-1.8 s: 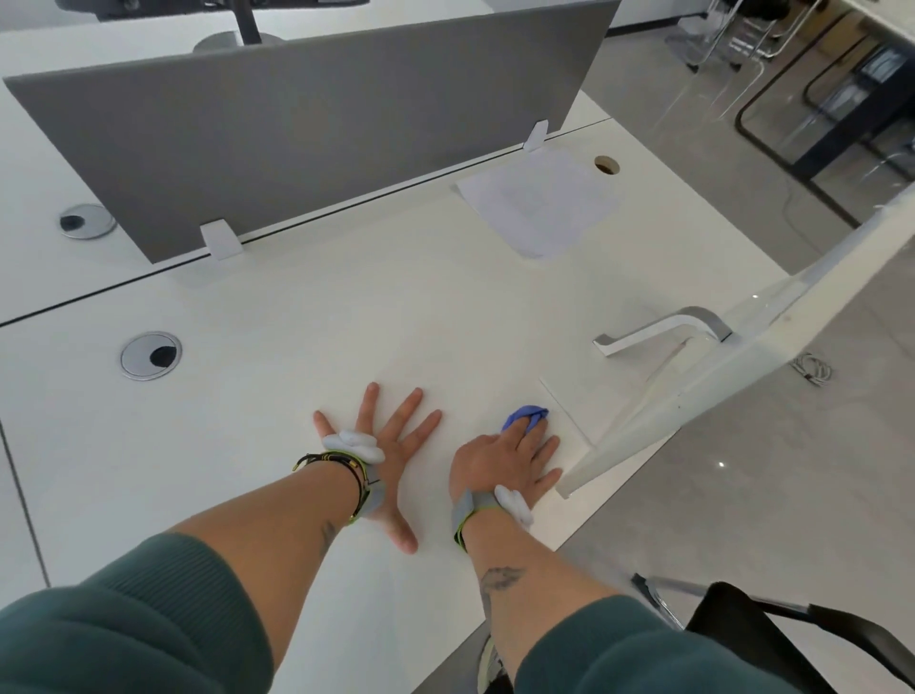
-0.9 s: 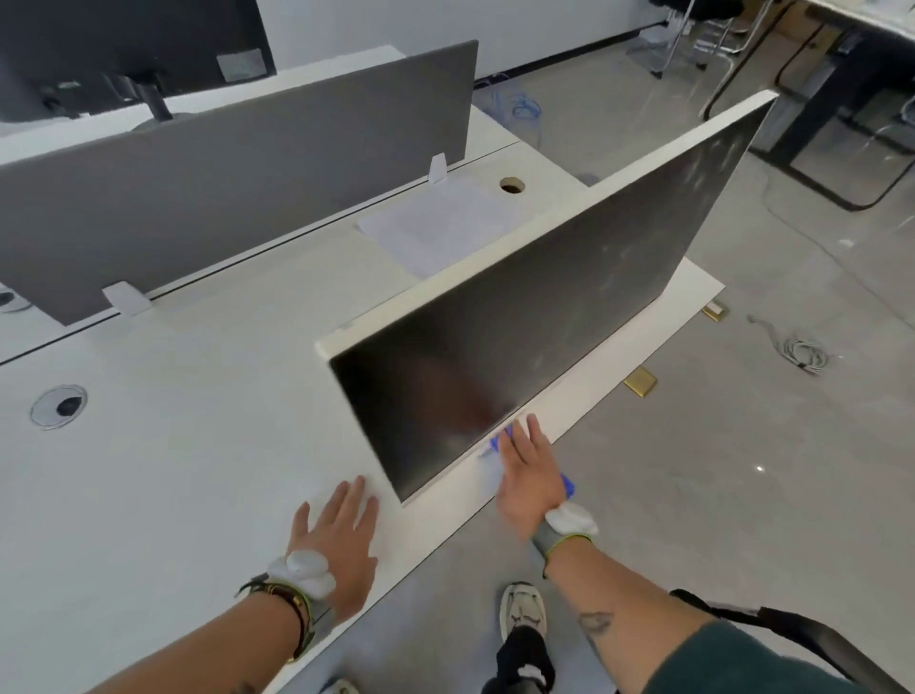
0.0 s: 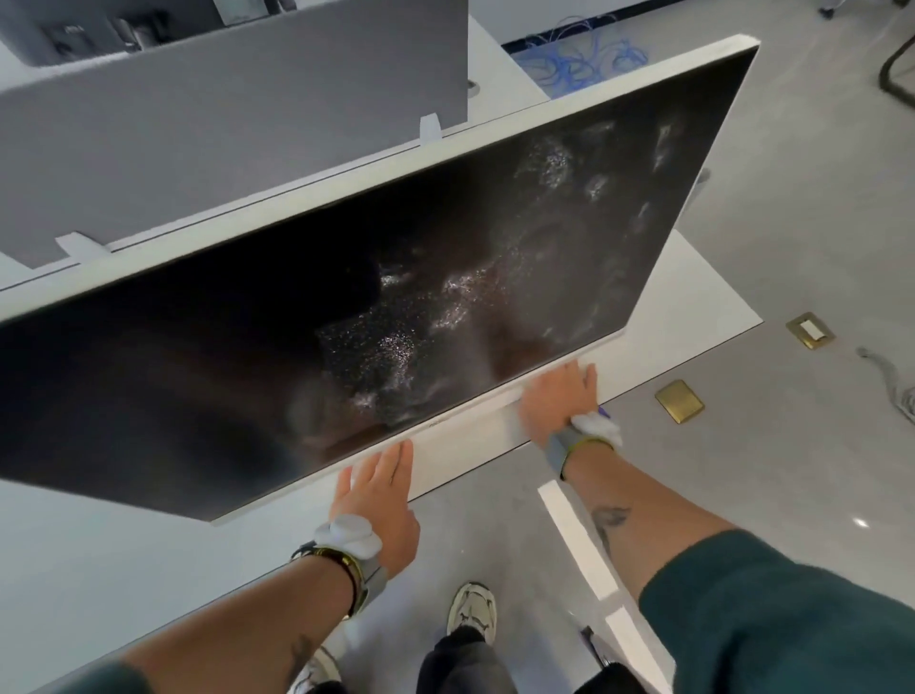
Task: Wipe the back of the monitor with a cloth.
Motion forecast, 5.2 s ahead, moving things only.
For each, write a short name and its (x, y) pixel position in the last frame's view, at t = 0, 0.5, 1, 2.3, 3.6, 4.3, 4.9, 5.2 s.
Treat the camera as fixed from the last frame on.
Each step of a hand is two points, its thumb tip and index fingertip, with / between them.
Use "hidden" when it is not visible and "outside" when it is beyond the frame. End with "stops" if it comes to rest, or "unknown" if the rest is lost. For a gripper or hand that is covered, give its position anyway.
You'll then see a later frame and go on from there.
blue cloth: (602, 414) (515, 411) (475, 432) (582, 220) (505, 243) (611, 304) (612, 256) (586, 301)
left hand: (413, 498)/(405, 432) (395, 526)/(401, 437) (381, 536)/(402, 437) (576, 430)/(560, 366) (566, 417)/(542, 388) (619, 396)/(560, 372) (618, 395)/(571, 362) (573, 463)/(552, 402)
right hand: (534, 394)/(535, 380) (507, 463)/(517, 421) (469, 466)/(470, 439) (590, 246)/(588, 230) (530, 264)/(502, 243) (606, 345)/(571, 334) (624, 287)/(607, 262) (614, 335)/(590, 306)

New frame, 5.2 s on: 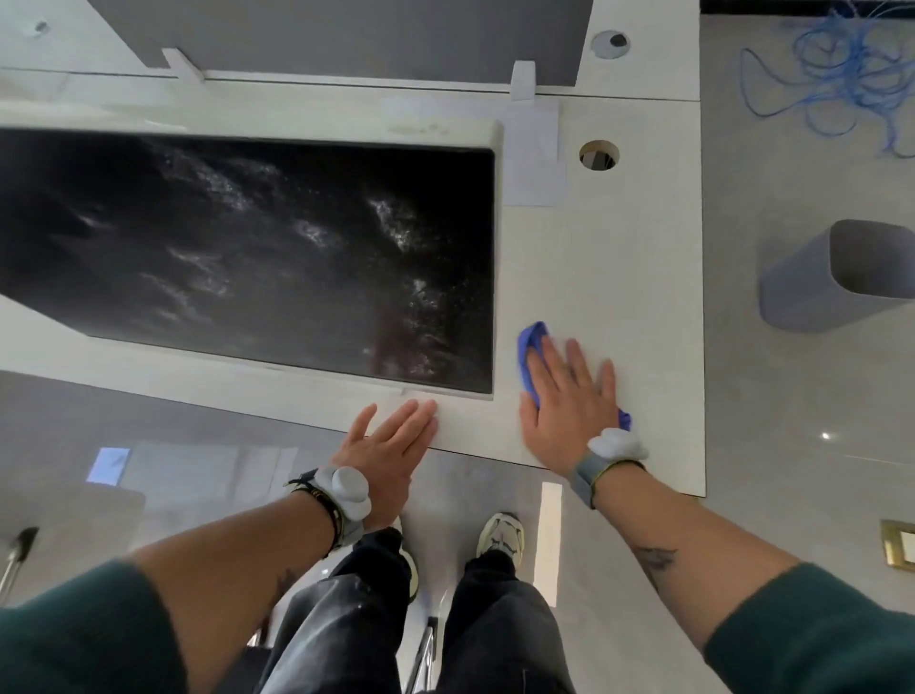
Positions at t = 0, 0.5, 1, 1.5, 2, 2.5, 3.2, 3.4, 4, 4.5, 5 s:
blue cloth: (532, 351) (397, 411) (184, 385) (196, 378) (239, 387) (120, 399) outside outside outside outside outside
left hand: (397, 483)/(425, 421) (302, 470)/(345, 412) (120, 448)/(168, 393) (117, 437)/(167, 396) (154, 437)/(209, 393) (96, 394)/(82, 426) outside outside outside outside outside
right hand: (531, 400)/(538, 358) (400, 474)/(400, 415) (175, 438)/(180, 381) (190, 432)/(203, 373) (224, 440)/(247, 385) (125, 400)/(132, 402) outside outside outside outside outside

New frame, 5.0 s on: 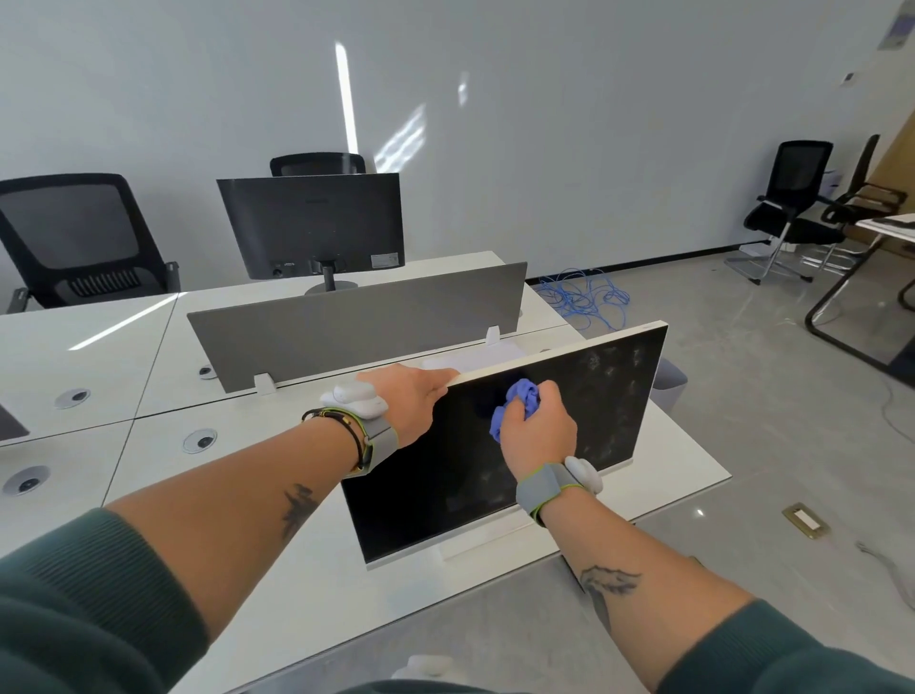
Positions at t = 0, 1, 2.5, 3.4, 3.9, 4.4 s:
blue cloth: (516, 405) (477, 421) (438, 470) (443, 509) (453, 526) (426, 543)
left hand: (433, 376)/(451, 366) (436, 375)/(451, 368) (402, 389)/(375, 401) (400, 422)/(371, 407) stops
right hand: (519, 397)/(525, 405) (483, 409)/(490, 420) (440, 458)/(450, 466) (453, 502)/(450, 506) (458, 526)/(462, 520) (451, 548)/(445, 536)

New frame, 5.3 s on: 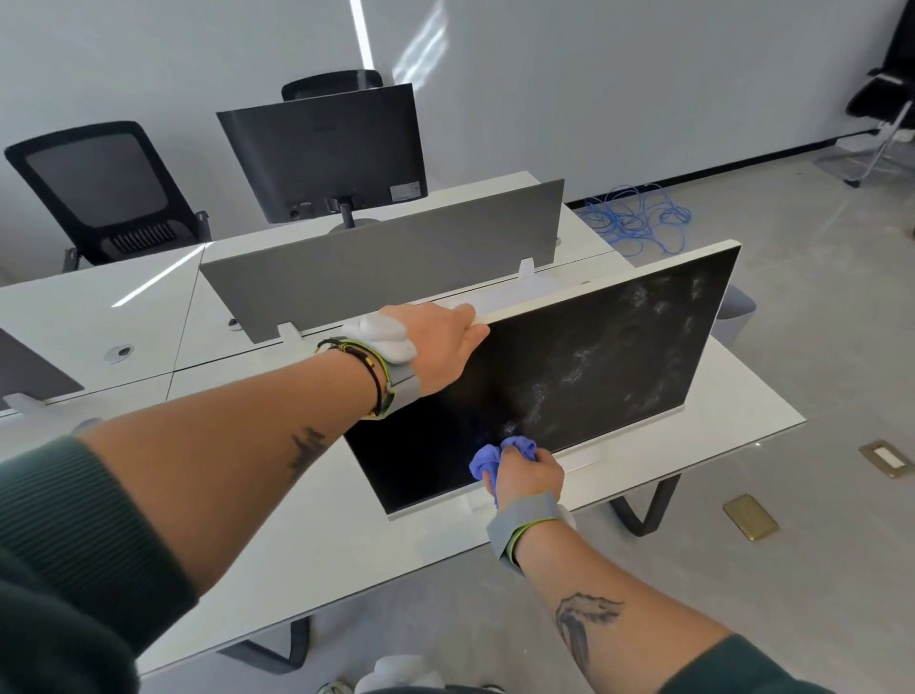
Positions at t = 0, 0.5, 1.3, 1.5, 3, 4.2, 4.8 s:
blue cloth: (499, 458) (483, 441) (506, 476) (545, 456) (549, 459) (575, 413) (578, 371)
right hand: (506, 456)/(505, 452) (492, 439)/(494, 433) (523, 472)/(520, 462) (564, 465)/(559, 453) (557, 473)/(568, 453) (579, 419)/(583, 412) (586, 370)/(594, 364)

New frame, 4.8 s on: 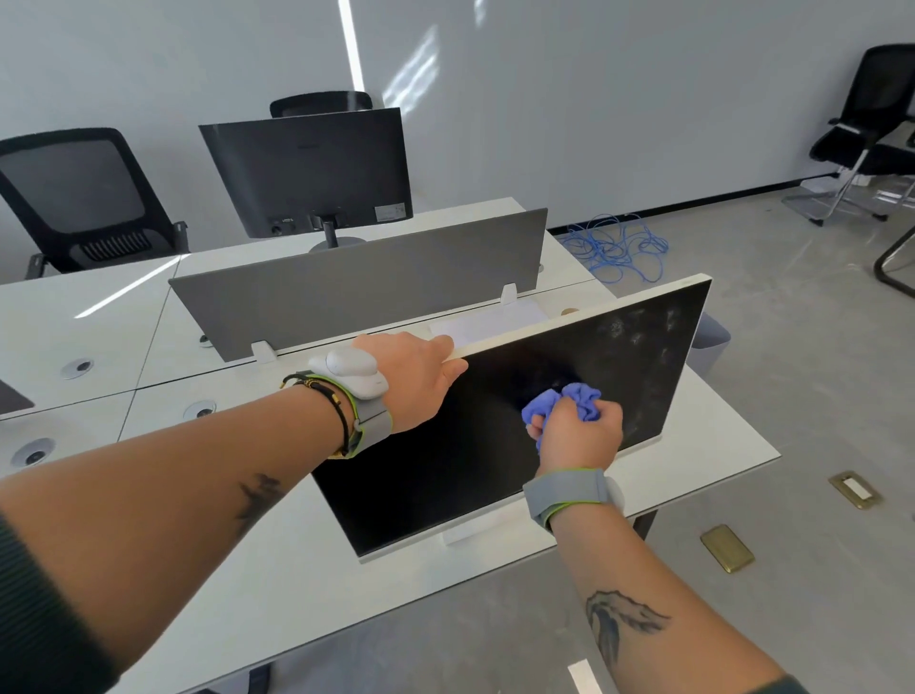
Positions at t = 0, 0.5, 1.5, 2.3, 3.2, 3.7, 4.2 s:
blue cloth: (559, 406) (540, 386) (488, 432) (475, 378) (350, 466) (358, 501) (392, 532)
left hand: (462, 353)/(429, 358) (462, 350)/(429, 356) (456, 352)/(424, 359) (404, 325)/(397, 360) (328, 370)/(334, 414) (330, 371)/(321, 415) (330, 372)/(291, 411)
right hand: (567, 406)/(576, 400) (547, 385)/(553, 387) (477, 450)/(489, 438) (460, 374)/(474, 381) (345, 478)/(337, 464) (359, 516)/(354, 501) (396, 539)/(391, 535)

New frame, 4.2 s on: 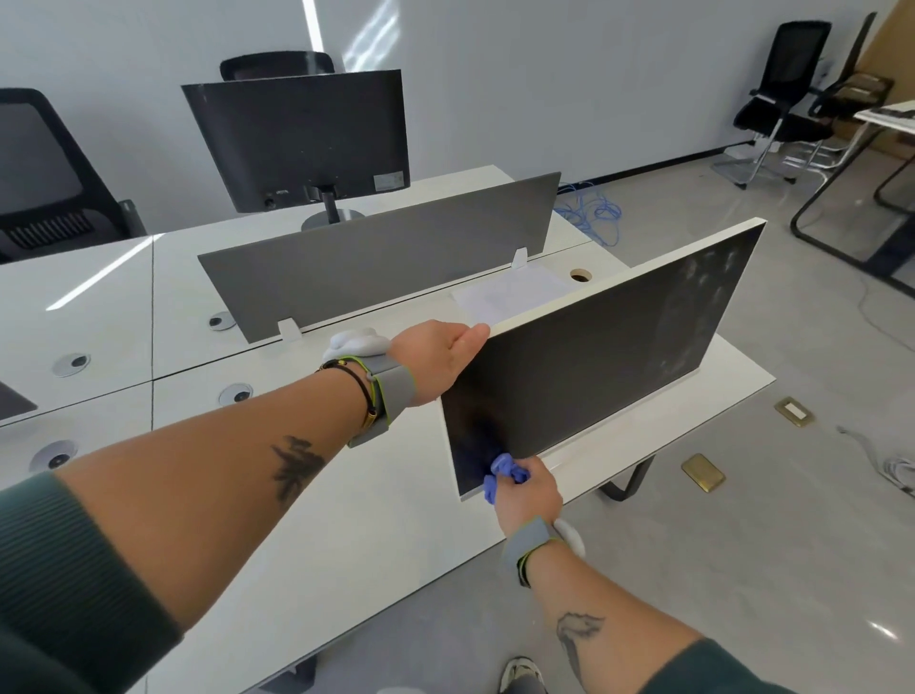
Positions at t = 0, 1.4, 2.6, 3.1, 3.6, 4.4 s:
blue cloth: (503, 474) (679, 376) (690, 369) (661, 374) (678, 364) (688, 355)
left hand: (483, 321)/(450, 361) (665, 232)/(637, 266) unknown
right hand: (507, 479)/(503, 476) (690, 383)/(689, 372) (684, 372)/(686, 375) (659, 376)/(662, 380) (692, 372)/(689, 360) (691, 365)/(696, 347)

